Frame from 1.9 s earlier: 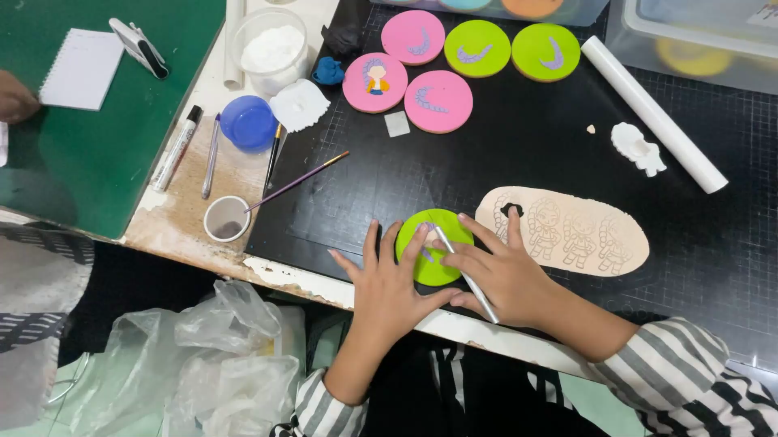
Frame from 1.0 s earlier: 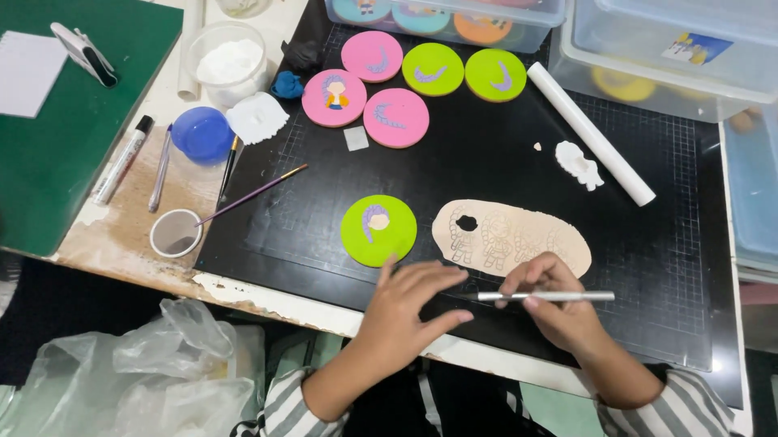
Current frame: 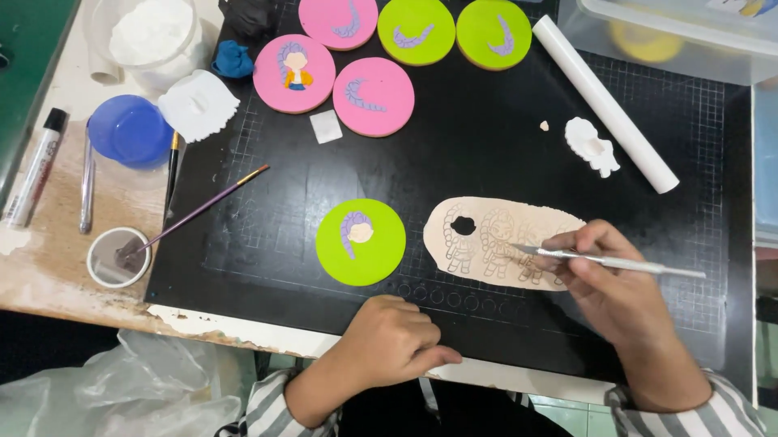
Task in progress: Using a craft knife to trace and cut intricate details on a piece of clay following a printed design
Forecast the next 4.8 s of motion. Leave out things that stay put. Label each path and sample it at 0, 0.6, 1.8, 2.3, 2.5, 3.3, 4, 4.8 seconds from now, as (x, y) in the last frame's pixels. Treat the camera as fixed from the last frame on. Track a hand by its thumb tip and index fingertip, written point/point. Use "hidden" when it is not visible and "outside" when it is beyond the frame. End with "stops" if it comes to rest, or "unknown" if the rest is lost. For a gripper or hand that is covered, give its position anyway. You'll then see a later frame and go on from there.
silver craft knife: (615, 262) (578, 257) (563, 258) (563, 259) (556, 253) (544, 250) (545, 253) (541, 259)
left hand: (464, 358)/(412, 353) (468, 303)/(447, 288) (468, 297)/(449, 278) (467, 297)/(446, 278) (467, 295)/(447, 278) stops
right hand: (574, 263)/(579, 253) (516, 254)/(540, 244) (500, 252)/(520, 247) (501, 254)/(521, 248) (493, 251)/(511, 244) (510, 250)/(503, 220) (503, 250)/(512, 239) (501, 256)/(513, 246)

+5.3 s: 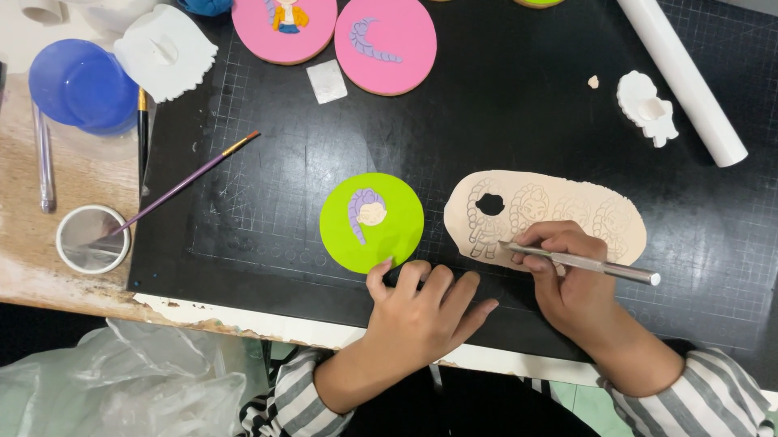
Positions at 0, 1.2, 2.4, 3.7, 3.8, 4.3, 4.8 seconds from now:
silver craft knife: (583, 262) (576, 273) (599, 221) (587, 219) (583, 218) (574, 233) (547, 315)
right hand: (531, 254)/(543, 247) (511, 254)/(545, 265) (527, 218)/(571, 212) (524, 222)/(553, 207) (528, 222)/(549, 206) (522, 231)/(537, 218) (510, 292)/(520, 282)

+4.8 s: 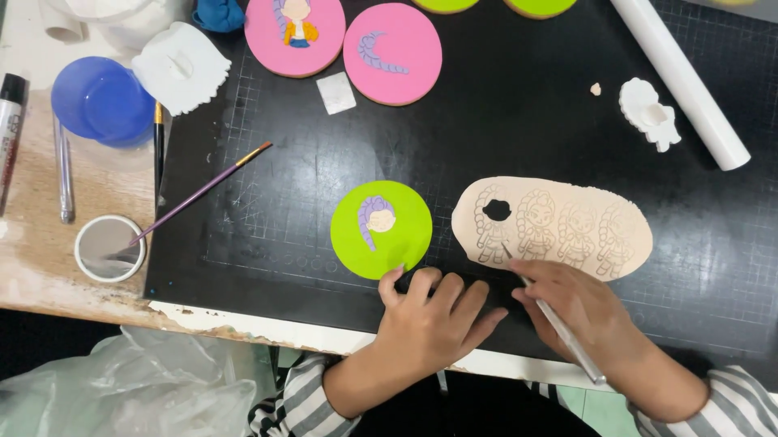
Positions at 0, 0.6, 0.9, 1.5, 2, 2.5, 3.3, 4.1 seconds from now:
silver craft knife: (554, 319) (542, 334) (550, 332) (561, 325) (579, 322) (613, 335) (580, 246) (573, 254)
left hand: (499, 305)/(476, 290) (503, 301)/(477, 286) (504, 301)/(479, 283) (502, 300)/(480, 282) (499, 299)/(478, 284) (505, 311)/(499, 308) (486, 292)/(473, 273) (487, 291)/(477, 264)
right hand: (517, 297)/(527, 287) (519, 314)/(524, 307) (521, 312)/(531, 308) (530, 309)/(539, 303) (538, 298)/(541, 303) (566, 329)/(572, 318) (533, 245)/(554, 238) (527, 253)/(546, 245)

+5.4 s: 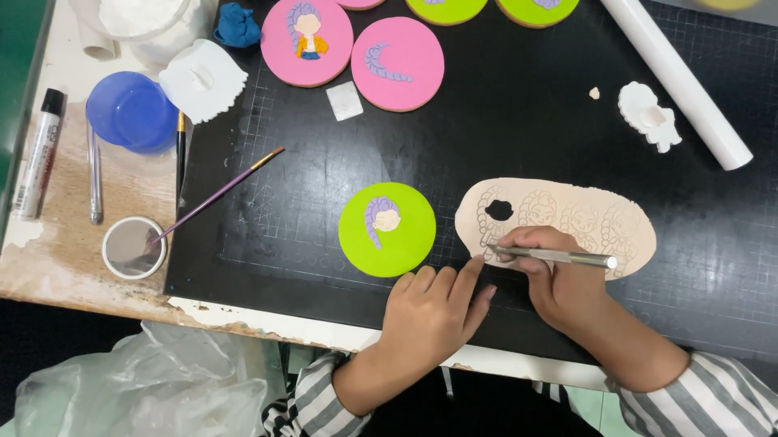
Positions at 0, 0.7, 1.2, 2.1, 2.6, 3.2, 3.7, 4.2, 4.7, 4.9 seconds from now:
silver craft knife: (553, 255) (555, 256) (556, 260) (561, 276) (557, 267) (562, 225) (557, 212) (562, 202) stops
left hand: (489, 286)/(478, 260) (490, 286)/(476, 264) (490, 286)/(475, 266) (487, 285)/(470, 264) (485, 286)/(467, 269) (487, 286)/(469, 270) (489, 286)/(471, 269) (490, 289)/(472, 271) (485, 287)/(476, 269) (470, 271)/(466, 252)
right hand: (525, 260)/(518, 240) (522, 260)/(525, 240) (523, 262)/(532, 248) (515, 275)/(525, 256) (521, 264)/(527, 245) (521, 229)/(535, 216) (516, 226)/(534, 199) (520, 216)/(548, 200) (526, 214)/(557, 197) (525, 218)/(557, 192)

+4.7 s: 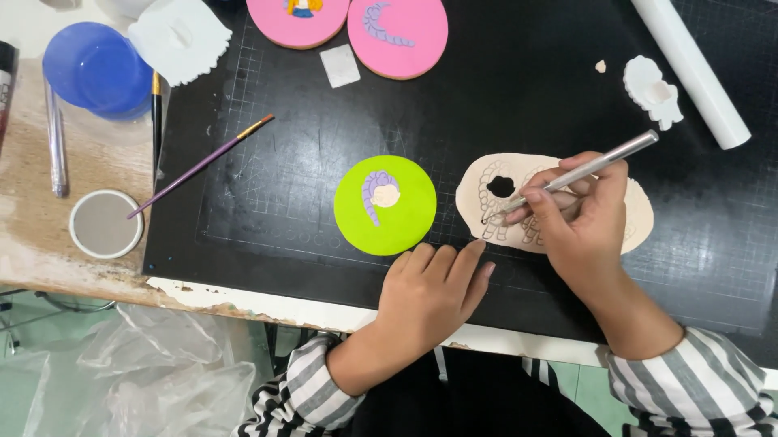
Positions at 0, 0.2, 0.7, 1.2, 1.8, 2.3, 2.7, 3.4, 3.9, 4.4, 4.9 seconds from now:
silver craft knife: (576, 174) (574, 176) (572, 177) (576, 170) (622, 176) (629, 186) (634, 184) (623, 179) (617, 184) (613, 186) (628, 182)
green disc with purple braid and face: (385, 205) (386, 204) (387, 202) (352, 152) (340, 157) stops
left hand: (488, 264)/(479, 246) (474, 248)/(471, 227) (424, 240)/(383, 177) (388, 213)/(365, 153) (470, 241)/(478, 231) (473, 240)/(474, 232) (474, 237)/(473, 234) (270, 233)/(272, 243) (264, 240)/(255, 235) (249, 250)/(256, 244) (255, 246)/(260, 235)
right hand: (533, 189)/(566, 171) (531, 193)/(565, 166) (532, 193)/(562, 167) (538, 187)/(569, 158) (584, 183)/(622, 158) (585, 195)/(626, 168) (587, 193)/(630, 177) (573, 186)/(617, 174) stops

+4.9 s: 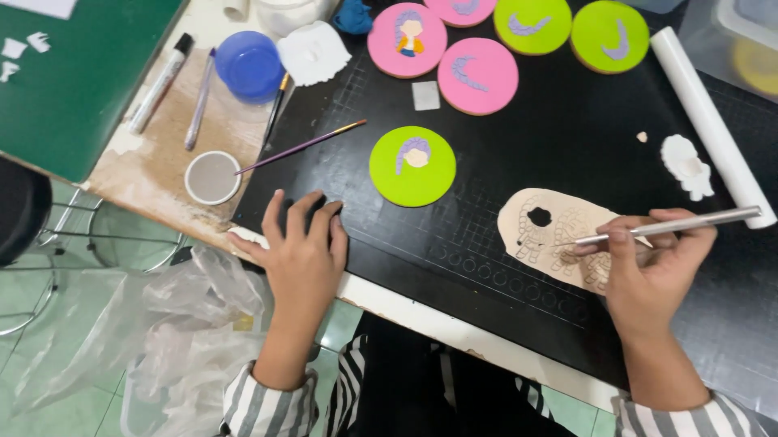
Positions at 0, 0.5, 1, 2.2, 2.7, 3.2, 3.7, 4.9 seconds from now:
silver craft knife: (664, 227) (654, 226) (633, 224) (661, 225) (662, 227) (635, 224) (639, 225) (650, 226)
left hand: (332, 218)/(339, 210) (337, 220)/(338, 200) (510, 268)/(519, 252) (535, 253)/(546, 249) (527, 252)/(544, 245) (529, 253)/(545, 249) (541, 254)/(547, 250) (360, 227)/(357, 222)
right hand: (617, 225)/(658, 222) (605, 228)/(642, 221) (596, 226)/(629, 218) (619, 228)/(652, 213) (621, 229)/(655, 218) (600, 226)/(631, 218) (602, 225)/(631, 217) (610, 225)/(648, 221)

